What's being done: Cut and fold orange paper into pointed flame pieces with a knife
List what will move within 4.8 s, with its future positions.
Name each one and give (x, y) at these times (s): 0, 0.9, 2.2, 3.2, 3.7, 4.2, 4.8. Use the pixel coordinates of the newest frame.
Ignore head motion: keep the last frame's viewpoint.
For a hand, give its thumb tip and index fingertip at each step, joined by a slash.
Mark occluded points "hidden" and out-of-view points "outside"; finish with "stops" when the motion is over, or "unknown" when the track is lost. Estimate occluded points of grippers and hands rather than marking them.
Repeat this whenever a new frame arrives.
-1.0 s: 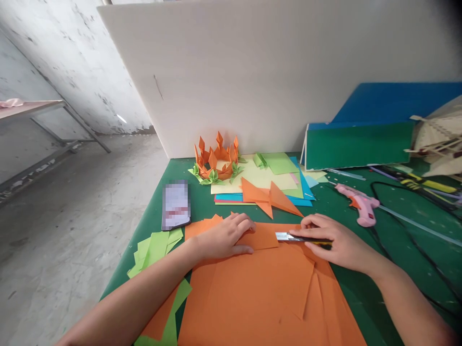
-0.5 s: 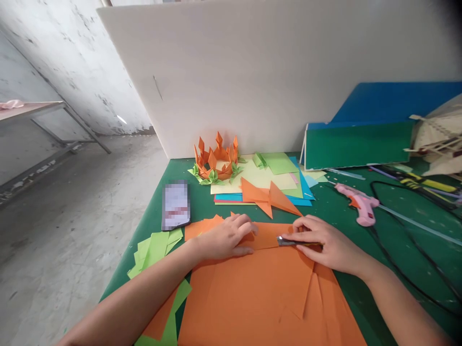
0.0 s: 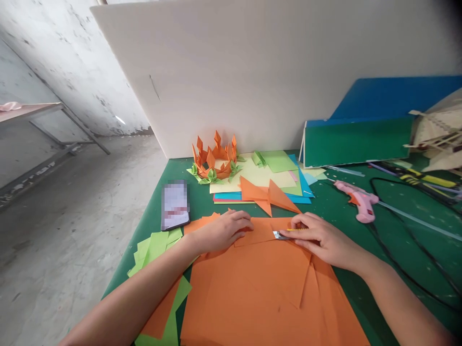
yellow and black utility knife: (303, 235) (298, 237) (285, 243) (283, 243) (296, 224) (301, 226) (301, 226)
folded orange paper piece: (261, 230) (260, 230) (261, 230) (261, 228) (262, 225) (267, 232) (275, 193)
orange paper strip: hidden hidden hidden hidden (256, 237) (252, 249) (206, 241)
left hand: (247, 231)/(254, 233) (245, 232)/(253, 233) (244, 229)/(254, 234) (245, 231)/(254, 231) (250, 249)/(253, 232) (256, 230)/(258, 235) (187, 240)/(199, 251)
right hand: (296, 237)/(277, 231) (294, 239)/(273, 234) (287, 247)/(266, 241) (292, 244)/(272, 238) (292, 227)/(285, 218) (276, 240)/(275, 240) (286, 224)/(277, 209)

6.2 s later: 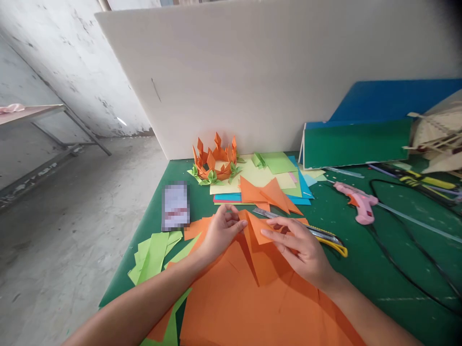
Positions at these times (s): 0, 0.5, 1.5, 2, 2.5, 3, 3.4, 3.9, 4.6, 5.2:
folded orange paper piece: (266, 248) (260, 251) (267, 248) (269, 249) (270, 252) (271, 259) (271, 260) (270, 265) (272, 268) (273, 270)
left hand: (250, 221)/(238, 216) (251, 222)/(241, 219) (263, 237)/(250, 225) (264, 238)/(250, 227) (265, 243)/(253, 231) (259, 249)/(269, 250) (260, 250)/(271, 248) (258, 252)/(273, 245) (256, 256)/(279, 246) (254, 259)/(279, 247)
right hand: (279, 239)/(262, 232) (266, 260)/(249, 249) (269, 234)/(265, 239) (268, 236)/(261, 231) (267, 236)/(262, 236) (270, 228)/(274, 236) (270, 229)/(276, 238) (272, 227)/(272, 236) (271, 228)/(272, 235) (276, 221)/(271, 224)

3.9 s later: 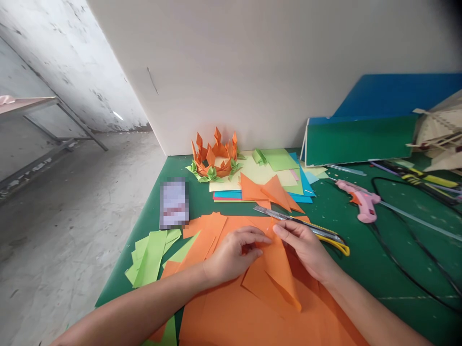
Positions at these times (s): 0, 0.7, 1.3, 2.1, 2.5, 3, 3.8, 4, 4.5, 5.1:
folded orange paper piece: (274, 266) (275, 269) (276, 271) (277, 271) (272, 264) (255, 230) (259, 213) (267, 217) (257, 244) (252, 249)
left hand: (259, 252)/(275, 245) (257, 256)/(281, 245) (255, 259)/(281, 247) (257, 259)/(284, 241) (258, 252)/(275, 231) (243, 220)/(244, 199) (244, 213)/(234, 191) (253, 222)/(245, 202) (250, 218)/(245, 206) (247, 228)/(246, 220)
right hand: (274, 226)/(274, 235) (273, 227)/(275, 234) (279, 220)/(273, 222) (273, 226)/(274, 233) (272, 228)/(274, 238) (274, 226)/(282, 239) (297, 217)/(269, 211) (277, 227)/(277, 212) (278, 257)/(257, 259) (268, 269)/(254, 267)

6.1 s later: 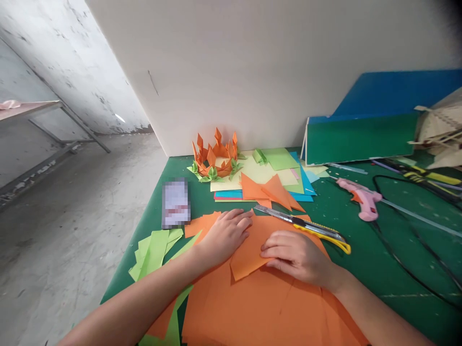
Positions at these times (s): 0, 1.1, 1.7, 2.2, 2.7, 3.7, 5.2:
folded orange paper piece: (252, 247) (251, 234) (253, 234) stops
left hand: (249, 232)/(251, 228) (248, 223)/(251, 229) (248, 233)/(259, 235) (245, 233)/(258, 238) (242, 232)/(258, 238) (241, 233)/(260, 240) (236, 232)/(263, 237)
right hand: (268, 262)/(262, 260) (261, 235)/(274, 245) (258, 230)/(273, 239) (271, 232)/(266, 236) (280, 242)/(261, 241) (288, 241)/(267, 242) (285, 242)/(259, 240)

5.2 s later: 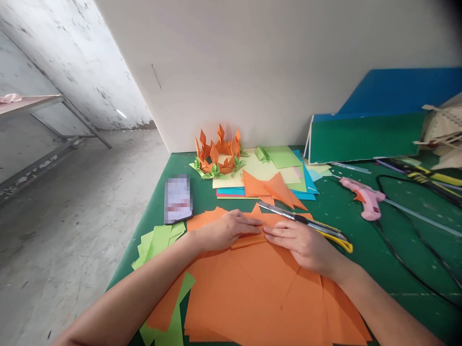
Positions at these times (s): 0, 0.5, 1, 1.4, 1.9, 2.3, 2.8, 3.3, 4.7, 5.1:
yellow and black utility knife: (306, 222) (306, 222) (306, 222) (306, 222) (306, 222) (306, 222) (306, 222) (301, 219) (310, 234) (309, 237)
left hand: (239, 228)/(265, 233) (241, 230)/(266, 236) (247, 230)/(268, 243) (244, 230)/(264, 246) (245, 231)/(266, 241) (248, 231)/(266, 240) (253, 253)/(265, 235) (255, 252)/(260, 228) (251, 232)/(262, 233) (250, 232)/(261, 233)
right hand: (288, 238)/(262, 236) (274, 244)/(252, 244) (264, 249)/(241, 247) (265, 252)/(234, 248) (265, 255)/(233, 251) (264, 256)/(230, 252) (292, 234)/(278, 246) (296, 222)/(290, 214) (291, 235)/(279, 235) (293, 237)/(279, 236)

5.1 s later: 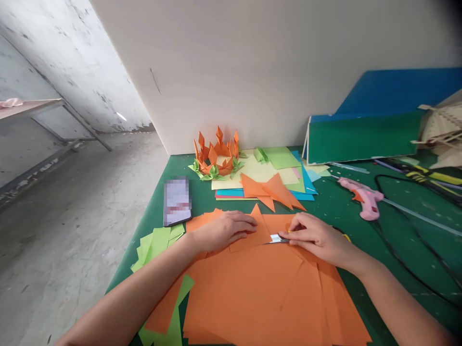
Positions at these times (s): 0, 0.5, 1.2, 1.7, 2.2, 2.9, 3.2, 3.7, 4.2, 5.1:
yellow and black utility knife: (307, 237) (298, 241) (286, 245) (276, 250) (273, 256) (288, 249) (288, 249) (288, 249) (294, 245) (304, 230)
folded orange paper piece: (258, 231) (259, 230) (259, 231) (259, 232) (259, 231) (262, 228) (265, 224) (276, 188) stops
orange paper strip: hidden hidden hidden hidden (245, 244) (253, 240) (248, 239) (198, 257) (196, 259) (186, 275)
left hand: (249, 233)/(260, 235) (249, 233)/(260, 234) (248, 233)/(260, 234) (249, 234)/(260, 235) (248, 234)/(259, 235) (255, 250)/(264, 232) (247, 237)/(263, 225) (214, 225)/(228, 232) (203, 248)/(206, 243) (230, 259)/(223, 240)
right hand: (291, 238)/(278, 237) (285, 241)/(276, 244) (283, 245)/(273, 248) (273, 249)/(268, 257) (276, 256)/(265, 257) (272, 229)/(254, 216) (279, 224)/(269, 226) (300, 209)/(294, 194) (287, 250)/(274, 238) (265, 265)/(250, 234)

